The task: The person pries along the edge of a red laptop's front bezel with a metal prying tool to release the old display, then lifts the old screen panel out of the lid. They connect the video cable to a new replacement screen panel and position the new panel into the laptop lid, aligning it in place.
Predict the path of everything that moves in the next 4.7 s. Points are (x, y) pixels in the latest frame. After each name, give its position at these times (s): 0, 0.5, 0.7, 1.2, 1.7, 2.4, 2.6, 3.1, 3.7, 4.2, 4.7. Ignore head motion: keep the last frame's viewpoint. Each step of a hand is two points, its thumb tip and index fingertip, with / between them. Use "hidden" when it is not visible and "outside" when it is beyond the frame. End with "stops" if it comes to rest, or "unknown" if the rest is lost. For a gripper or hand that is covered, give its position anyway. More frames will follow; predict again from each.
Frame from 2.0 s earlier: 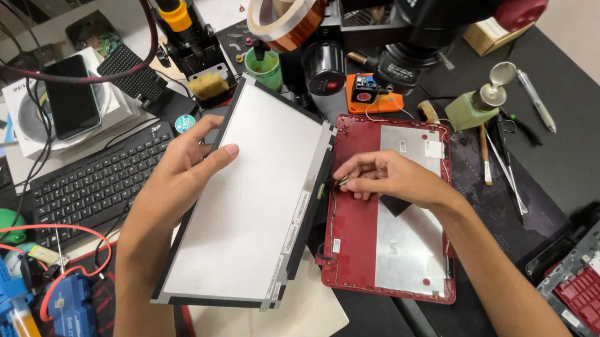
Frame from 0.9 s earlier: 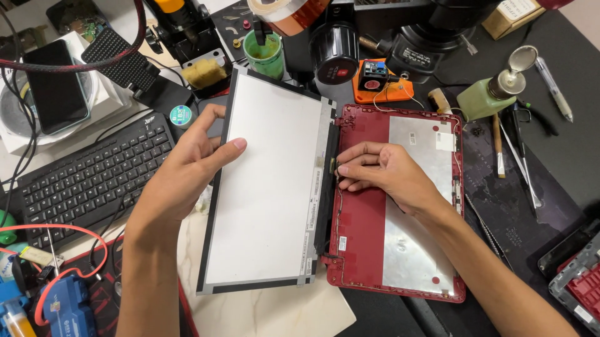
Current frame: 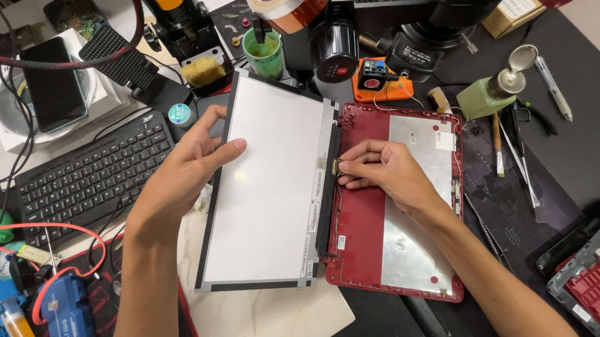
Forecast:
laptop LCD screen panel: (271, 185) (272, 186) (272, 186) (262, 181) (256, 181) (261, 181) (262, 186) (262, 178) stops
video cable with gold connector: (337, 169) (337, 168) (337, 168) (339, 176) (336, 187) stops
left hand: (243, 141)/(247, 124) (244, 140)/(246, 124) (244, 140)/(246, 124) (237, 139)/(239, 122) (237, 147)/(241, 130) (240, 156)/(224, 137) (239, 165)/(215, 134) (305, 184)/(297, 159) (329, 193)/(326, 173) stops
right hand: (346, 165)/(342, 162) (346, 166)/(341, 164) (346, 166)/(341, 164) (345, 173)/(342, 170) (343, 188)/(336, 175) (345, 190)/(339, 177) stops

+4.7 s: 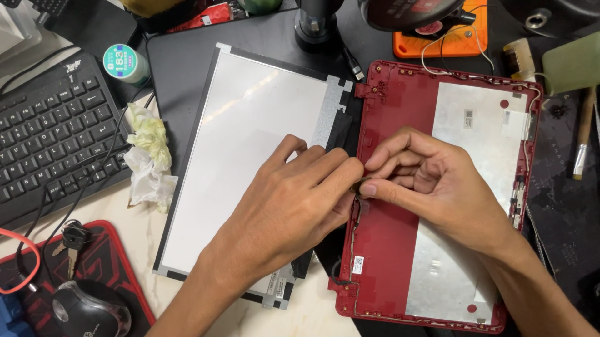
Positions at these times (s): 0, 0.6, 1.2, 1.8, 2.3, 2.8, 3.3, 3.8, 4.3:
left hand: (355, 197)/(355, 178) (355, 196)/(351, 181) (349, 194)/(343, 173) (369, 200)/(357, 179) (372, 207)/(352, 177) (349, 189)/(346, 187) (349, 184)/(349, 192) (344, 183)/(346, 188) (280, 161)/(213, 101)
right hand: (371, 190)/(370, 167) (372, 191)/(363, 168) (373, 187)/(366, 166) (374, 189)/(367, 170) (374, 192)/(369, 171) (370, 194)/(359, 175) (371, 188)/(365, 181) (372, 186)/(365, 181) (374, 176)/(369, 175)

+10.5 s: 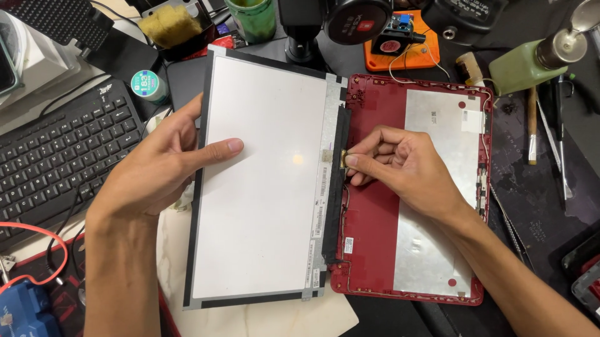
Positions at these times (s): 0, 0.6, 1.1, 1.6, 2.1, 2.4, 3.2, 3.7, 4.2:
right hand: (354, 159)/(350, 160) (353, 169)/(353, 156) (357, 166)/(348, 162) (357, 171)/(349, 162) (356, 171)/(348, 163) (357, 173)/(349, 163) (357, 174)/(352, 166) (362, 163)/(354, 165) (362, 158)/(358, 165)

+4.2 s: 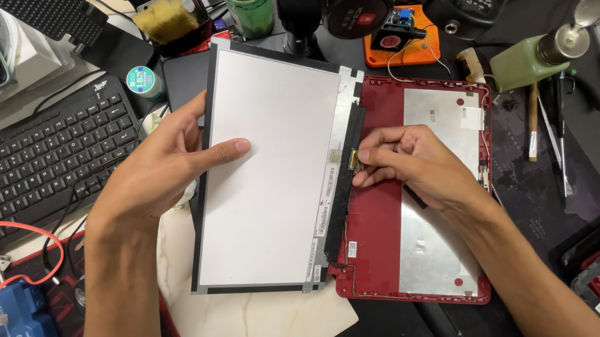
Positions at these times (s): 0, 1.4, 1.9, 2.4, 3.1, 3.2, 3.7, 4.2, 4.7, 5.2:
right hand: (363, 154)/(359, 161) (359, 169)/(355, 159) (359, 167)/(357, 160) (359, 168)/(358, 162) (365, 152)/(363, 161) (366, 152)/(364, 161) (367, 154)/(363, 161) (365, 155)/(363, 164) (362, 168)/(363, 159) (361, 170)/(363, 162)

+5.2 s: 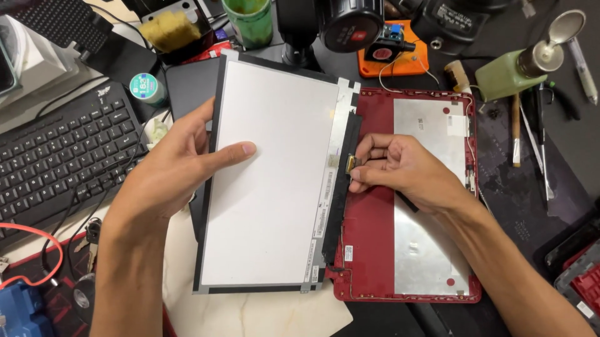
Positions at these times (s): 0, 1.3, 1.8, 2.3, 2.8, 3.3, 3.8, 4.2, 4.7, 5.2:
laptop LCD screen panel: (277, 175) (311, 212) (360, 225) (412, 215) (424, 187) (429, 204) (418, 203) (422, 204) (424, 199) (417, 195)
video cable with gold connector: (352, 166) (362, 181) (357, 192) (353, 203) (349, 214) (349, 214) (349, 214) (349, 214) (349, 214) hidden
left hand: (256, 150)/(248, 105) (300, 157)/(281, 115) (374, 192)/(341, 147) (457, 263)/(418, 162) (343, 182)/(347, 151) (333, 197)/(338, 165) (341, 226)/(337, 175) (342, 230)/(338, 173) (343, 226)/(336, 179) (335, 230)/(336, 190)
right hand: (357, 175)/(359, 167) (360, 192)/(353, 158) (418, 182)/(370, 156) (423, 178)/(376, 169) (461, 168)/(418, 165) (511, 168)/(441, 169) (480, 179)/(445, 178) (485, 180)/(449, 172) (482, 176)/(448, 172) (477, 169)/(446, 162)

